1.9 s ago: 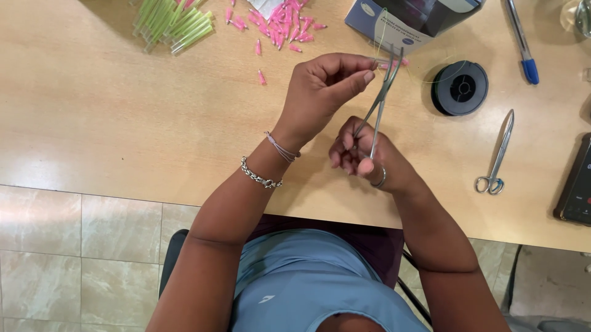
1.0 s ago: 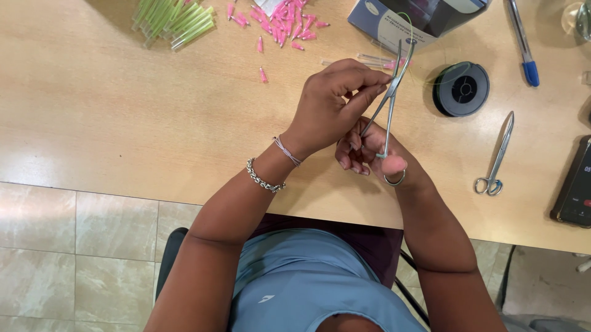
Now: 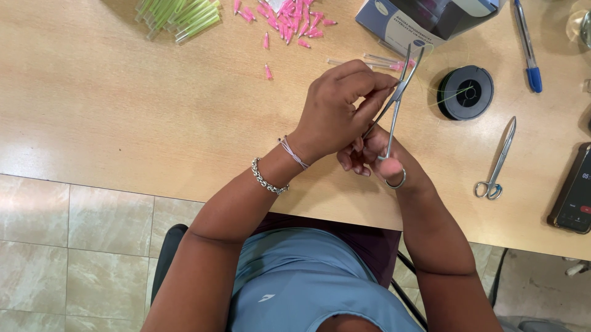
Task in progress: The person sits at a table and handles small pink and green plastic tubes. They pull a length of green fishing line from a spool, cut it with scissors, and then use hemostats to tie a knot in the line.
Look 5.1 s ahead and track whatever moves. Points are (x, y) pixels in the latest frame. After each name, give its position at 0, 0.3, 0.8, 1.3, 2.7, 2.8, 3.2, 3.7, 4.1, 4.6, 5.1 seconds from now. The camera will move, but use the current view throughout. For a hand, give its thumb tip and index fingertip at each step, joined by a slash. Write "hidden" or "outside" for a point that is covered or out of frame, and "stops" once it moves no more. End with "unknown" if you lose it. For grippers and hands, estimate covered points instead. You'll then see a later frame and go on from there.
steel hemostat forceps: (397, 95) (396, 94) (395, 93) (395, 93) (393, 92) (394, 92) (392, 96) (516, 95) (515, 95) (514, 95) (510, 91)
green fishing line: (434, 57) (433, 99) (435, 102) (435, 104) (436, 103) (436, 103) (407, 44) (444, 85) (434, 89) (432, 90) (440, 89)
left hand: (389, 87)/(393, 87) (387, 85)/(390, 85) (387, 84)/(388, 88) (388, 84)/(388, 86) (383, 81)/(389, 83) (384, 81)/(391, 81) (374, 71)/(382, 62) (393, 116)/(395, 110) (392, 120)/(396, 114) stops
right hand: (402, 167)/(359, 148) (394, 166)/(363, 149) (381, 157)/(364, 150) (374, 158)/(365, 151) (379, 154)/(368, 151) (377, 154)/(368, 151) (378, 172)/(362, 147) (413, 97)/(444, 102) (409, 97)/(444, 104) (408, 99)/(441, 105) (405, 100)/(439, 104)

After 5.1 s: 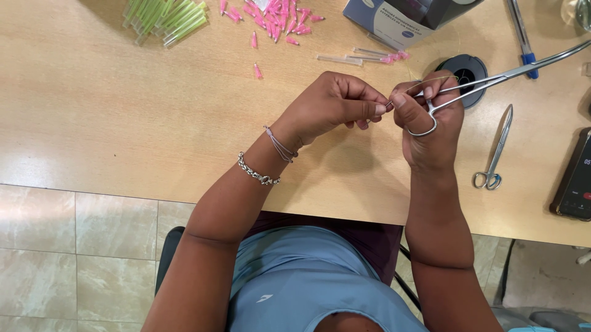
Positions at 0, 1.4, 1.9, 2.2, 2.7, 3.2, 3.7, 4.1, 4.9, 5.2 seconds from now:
steel hemostat forceps: (499, 79) (513, 78) (512, 79) (508, 79) (507, 77) (502, 77) (490, 87) (499, 141) (488, 161) (385, 165)
green fishing line: (428, 80) (434, 79) (434, 80) (431, 80) (431, 79) (428, 80) (418, 68) (398, 77) (381, 53) (390, 59)
left hand: (382, 113)/(385, 108) (383, 119)/(388, 114) (379, 115)/(385, 111) (379, 113)/(387, 109) (380, 116)/(388, 110) (381, 117)/(387, 111) (379, 87)/(383, 82) (390, 101)/(396, 93) (387, 89)/(391, 78) (355, 50)/(358, 40)
right hand: (394, 93)/(429, 95) (408, 88)/(442, 87) (403, 90)/(440, 90) (397, 92)/(435, 93) (402, 88)/(438, 87) (399, 90)/(433, 88) (390, 107)/(422, 101) (393, 128)/(425, 130) (395, 123)/(429, 132) (387, 195)/(413, 157)

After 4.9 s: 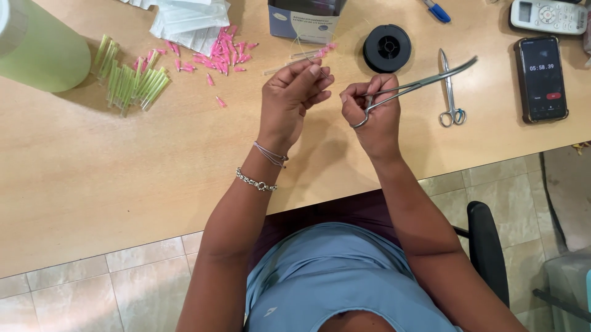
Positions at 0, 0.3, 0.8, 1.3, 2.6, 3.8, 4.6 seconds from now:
steel hemostat forceps: (413, 87) (345, 132) (342, 137) stops
steel scissors: (450, 93) (450, 93) (450, 93) (446, 92) (394, 133) (411, 81) (411, 81)
green fishing line: (300, 44) (310, 46) (325, 49) (373, 47) (369, 50) (357, 61) (354, 36)
thin metal needle: hidden hidden hidden hidden (376, 85) (337, 99) (317, 85)
left hand: (316, 68)/(318, 60) (282, 51)/(282, 43) (333, 76)/(333, 74) (372, 81)/(373, 78) (367, 80)/(369, 78) (336, 97)/(341, 95) (317, 82)/(321, 82)
right hand: (340, 94)/(369, 90) (367, 159)/(374, 119) (377, 152)/(376, 121) (446, 119)/(453, 107) (369, 160)/(382, 156) (373, 99)/(369, 93) (319, 62)/(320, 68)

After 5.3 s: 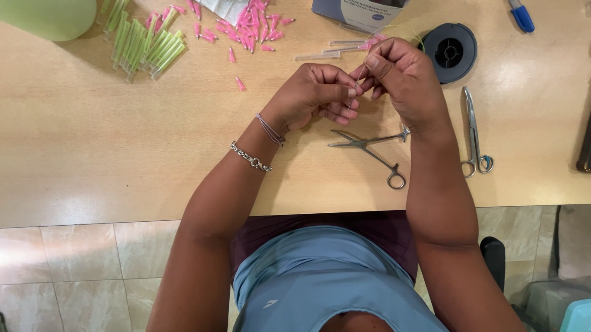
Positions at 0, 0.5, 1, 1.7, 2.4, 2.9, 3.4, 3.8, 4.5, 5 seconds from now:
steel hemostat forceps: (365, 145) (365, 145) (365, 145) (365, 145) (365, 145) (365, 145) (371, 138) (375, 147) (391, 124) (393, 125)
green fishing line: (413, 37) (405, 25) (407, 33) (395, 35) (392, 40) (371, 56) (388, 66) (392, 61) (357, 87) (348, 91)
thin metal needle: (354, 95) (354, 96) (354, 96) (354, 94) (355, 93) (352, 91) (348, 98) (359, 98) (377, 112) (377, 126)
left hand: (352, 93)/(357, 91) (355, 94)/(357, 93) (355, 93)/(358, 92) (355, 95)/(358, 92) (354, 95)/(359, 91) (353, 90)/(359, 86) (354, 96)/(359, 84) (359, 102)/(364, 90) (374, 123)/(381, 107) (375, 133)/(386, 118)
right hand: (367, 56)/(366, 62) (373, 51)/(369, 54) (366, 58)/(363, 64) (365, 65)/(363, 66) (360, 69)/(360, 71) (373, 66)/(361, 61) (389, 176)/(397, 141) (402, 185)/(406, 149) (404, 202)/(354, 176) (414, 208)/(358, 178)

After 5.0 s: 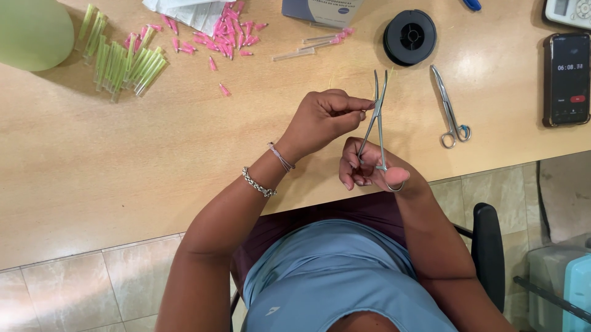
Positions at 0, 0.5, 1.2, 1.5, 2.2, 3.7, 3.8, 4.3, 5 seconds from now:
steel hemostat forceps: (377, 113) (376, 112) (373, 111) (368, 115) (368, 106) (362, 107) (365, 108) (366, 109) (362, 106)
green fishing line: (332, 81) (325, 84) (345, 78) (348, 76) (395, 118) (396, 104) (396, 104) (320, 71) (327, 57)
thin metal needle: (365, 110) (363, 108) hidden hidden (360, 105) (358, 99) (360, 100) (360, 100) (355, 96)
left hand: (363, 116)/(371, 101) (358, 115)/(370, 101) (361, 112)/(361, 108) (354, 94)/(357, 85) (359, 105)/(365, 96) (356, 105)/(361, 95) (358, 107)/(360, 95) (360, 107)/(362, 95) (355, 103)/(360, 92)
right hand: (412, 178)/(354, 163) (407, 171)/(360, 168) (375, 159)/(362, 172) (391, 167)/(345, 165) (406, 157)/(347, 160) (400, 154)/(341, 162) (403, 157)/(340, 160) (405, 155)/(342, 161) (388, 148)/(348, 162)

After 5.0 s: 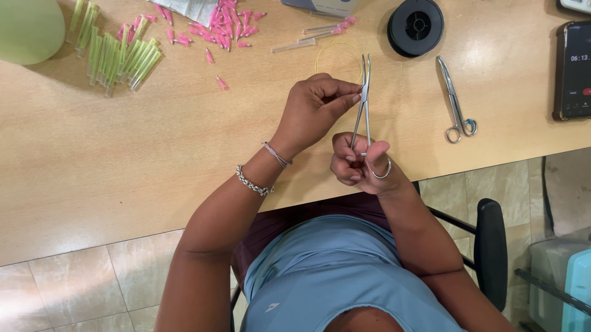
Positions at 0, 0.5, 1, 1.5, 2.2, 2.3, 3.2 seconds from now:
steel hemostat forceps: (364, 100) (379, 108) (372, 125) (370, 128) stops
green fishing line: (328, 48) (368, 65) (362, 73) (360, 82) (355, 75) stops
thin metal needle: (357, 89) (354, 86) (357, 102) (353, 105) (353, 105) (353, 105) (355, 111)
left hand: (357, 97)/(362, 85) (356, 95)/(358, 79) (356, 111)/(359, 97) (353, 113)/(356, 101) (354, 112)/(354, 101) (354, 112)/(355, 101) (354, 116)/(357, 108)
right hand: (391, 144)/(349, 157) (397, 169)/(357, 163) (379, 180)/(378, 174) (360, 176)/(378, 181) (357, 176)/(377, 180) (357, 178)/(376, 181) (357, 180)/(387, 180)

